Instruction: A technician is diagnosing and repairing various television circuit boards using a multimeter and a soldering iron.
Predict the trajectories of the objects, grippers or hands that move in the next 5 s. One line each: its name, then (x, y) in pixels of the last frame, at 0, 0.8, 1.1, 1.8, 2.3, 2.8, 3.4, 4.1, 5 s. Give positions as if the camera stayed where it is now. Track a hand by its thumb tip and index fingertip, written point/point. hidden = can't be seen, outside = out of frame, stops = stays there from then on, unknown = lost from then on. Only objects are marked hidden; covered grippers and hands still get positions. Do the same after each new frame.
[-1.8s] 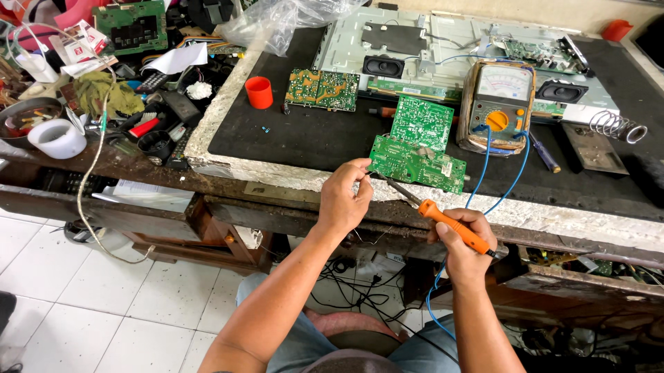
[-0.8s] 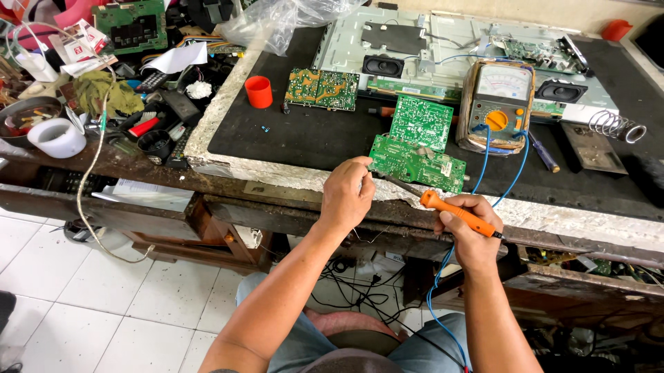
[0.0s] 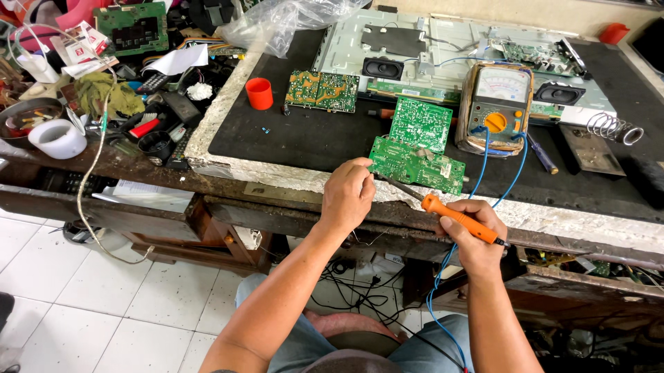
orange-handled soldering iron: (440, 208) (440, 209) (437, 207) (442, 201) (442, 192) stops
red and black desoldering pump: (386, 114) (386, 114) (389, 111) (371, 67) (338, 121) (320, 123) (330, 125) (342, 127) (353, 112)
thin solder wire: (357, 236) (333, 205) (361, 240) stops
left hand: (370, 177)/(367, 182) (339, 141)/(336, 144) (374, 108)/(378, 107) (343, 81)/(349, 69) (361, 142)/(350, 128) (349, 128)/(334, 123) (340, 110)/(345, 112) (341, 103)/(357, 122) (363, 108)/(360, 96)
right hand: (445, 221)/(453, 208) (442, 221)/(450, 207) (440, 218)/(449, 205) (447, 210)/(454, 201) (447, 200)/(454, 188) stops

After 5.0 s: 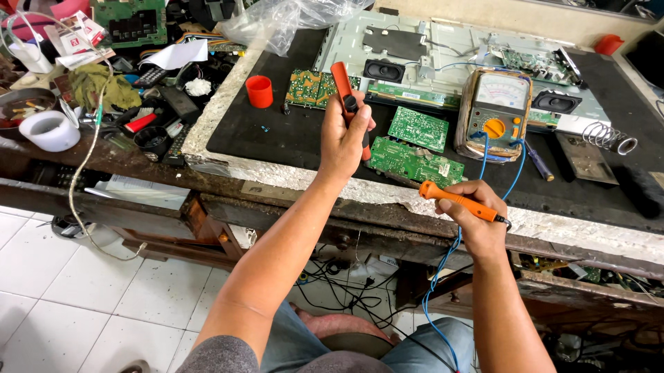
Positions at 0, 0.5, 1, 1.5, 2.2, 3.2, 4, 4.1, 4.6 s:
orange-handled soldering iron: (437, 193) (438, 193) (440, 190) (440, 191) (445, 192) (438, 204) (426, 215) stops
left hand: (364, 110)/(362, 98) (367, 113)/(366, 98) (363, 113)/(363, 100) (362, 112)/(363, 102) (377, 122)/(379, 114) (360, 121)/(358, 105) (376, 121)/(372, 106) stops
right hand: (441, 202)/(448, 189) (443, 201)/(450, 187) (444, 198)/(449, 186) (445, 199)/(451, 185) (453, 201)/(460, 190) (441, 215)/(449, 200) (420, 227)/(425, 213) stops

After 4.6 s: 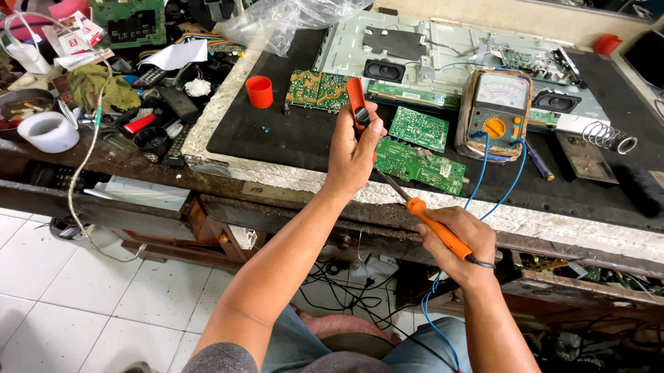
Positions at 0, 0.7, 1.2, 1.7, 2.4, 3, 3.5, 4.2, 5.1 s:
orange-handled soldering iron: (425, 216) (437, 206) (441, 200) (442, 197) (447, 197) (453, 202) (435, 202) (431, 203) (431, 215)
red and black desoldering pump: (363, 121) (365, 124) (363, 124) (360, 122) (378, 119) (351, 149) (349, 124) (349, 128) (366, 135)
left hand: (378, 123)/(375, 107) (378, 124)/(377, 109) (377, 126)/(375, 110) (375, 123)/(373, 106) (392, 127)/(393, 116) (355, 149)/(367, 165) (359, 125)/(356, 109) (361, 129)/(359, 114) (373, 155)/(372, 144)
right hand: (421, 228)/(426, 216) (438, 215)/(442, 205) (445, 208)/(449, 197) (447, 204)/(451, 193) (453, 204)/(458, 192) (460, 211)/(467, 199) (436, 210)/(444, 199) (431, 210)/(439, 198) (431, 223)/(439, 211)

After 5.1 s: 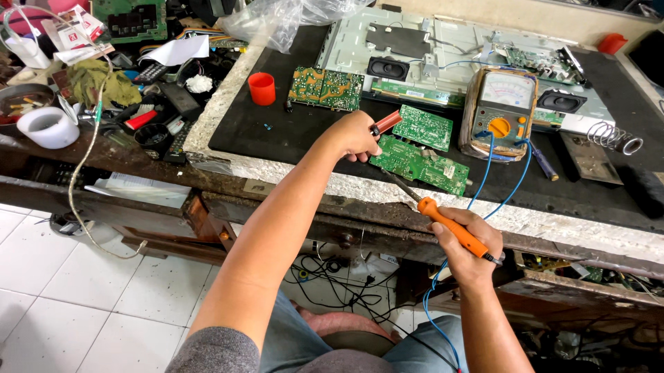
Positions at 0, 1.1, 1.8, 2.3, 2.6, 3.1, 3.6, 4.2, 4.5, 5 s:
orange-handled soldering iron: (435, 214) (428, 217) (409, 229) (407, 229) (413, 225) (417, 221) (418, 219) (419, 221) (438, 234) (442, 225)
red and black desoldering pump: (368, 133) (367, 136) (369, 136) (369, 136) (369, 135) (381, 107) (387, 101) (398, 109) (403, 120) (363, 137)
left hand: (375, 153)/(375, 142) (373, 156)/(375, 134) (374, 157)/(377, 135) (375, 158)/(378, 135) (374, 158)/(378, 136) (392, 115)/(391, 105) (402, 103)/(403, 92) (413, 115)/(413, 102) (419, 124)/(421, 114) (374, 147)/(368, 144)
right hand: (434, 223)/(442, 210) (428, 226)/(435, 216) (401, 239)/(407, 231) (405, 239)/(412, 229) (412, 233)/(421, 224) (420, 227)/(428, 218) (418, 228)/(427, 218) (419, 228)/(428, 217) (438, 241)/(446, 230) (446, 234)/(452, 222)

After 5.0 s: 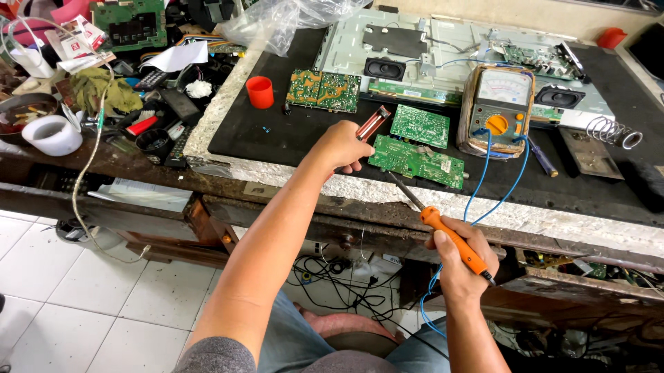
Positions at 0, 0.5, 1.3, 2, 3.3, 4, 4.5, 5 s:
orange-handled soldering iron: (438, 224) (428, 225) (427, 224) (460, 186) (452, 144) (453, 159) (436, 226) (420, 229)
left hand: (369, 148)/(364, 144) (367, 159)/(369, 151) (365, 159)/(368, 152) (370, 158)/(371, 149) (372, 159)/(371, 151) (370, 158)/(370, 151) (367, 160)/(372, 136) (370, 162)/(377, 136)
right hand: (441, 232)/(448, 221) (428, 235)/(436, 223) (427, 233)/(436, 221) (466, 197)/(465, 178) (465, 151)/(449, 139) (466, 166)/(459, 152) (432, 233)/(445, 219) (413, 237)/(423, 226)

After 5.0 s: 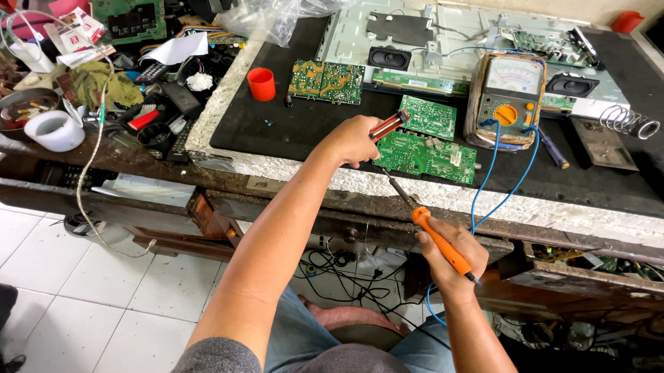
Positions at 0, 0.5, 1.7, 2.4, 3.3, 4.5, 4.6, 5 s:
orange-handled soldering iron: (427, 224) (426, 223) (415, 229) (488, 166) (461, 141) (456, 151) (457, 150) (469, 172)
red and black desoldering pump: (369, 136) (370, 136) (370, 135) (324, 123) (319, 117) stops
long green circuit board: (424, 156) (425, 156) (425, 153) (426, 153) (416, 145) stops
left hand: (375, 155)/(383, 128) (376, 155)/(384, 126) (372, 157)/(381, 138) (342, 126)/(345, 110) (381, 149)/(377, 147) (383, 138)/(380, 132) stops
right hand: (419, 232)/(430, 220) (420, 229)/(428, 217) (408, 233)/(419, 226) (463, 188)/(481, 169) (444, 167)/(453, 144) (437, 170)/(447, 155) (436, 171)/(447, 154) (472, 182)/(479, 164)

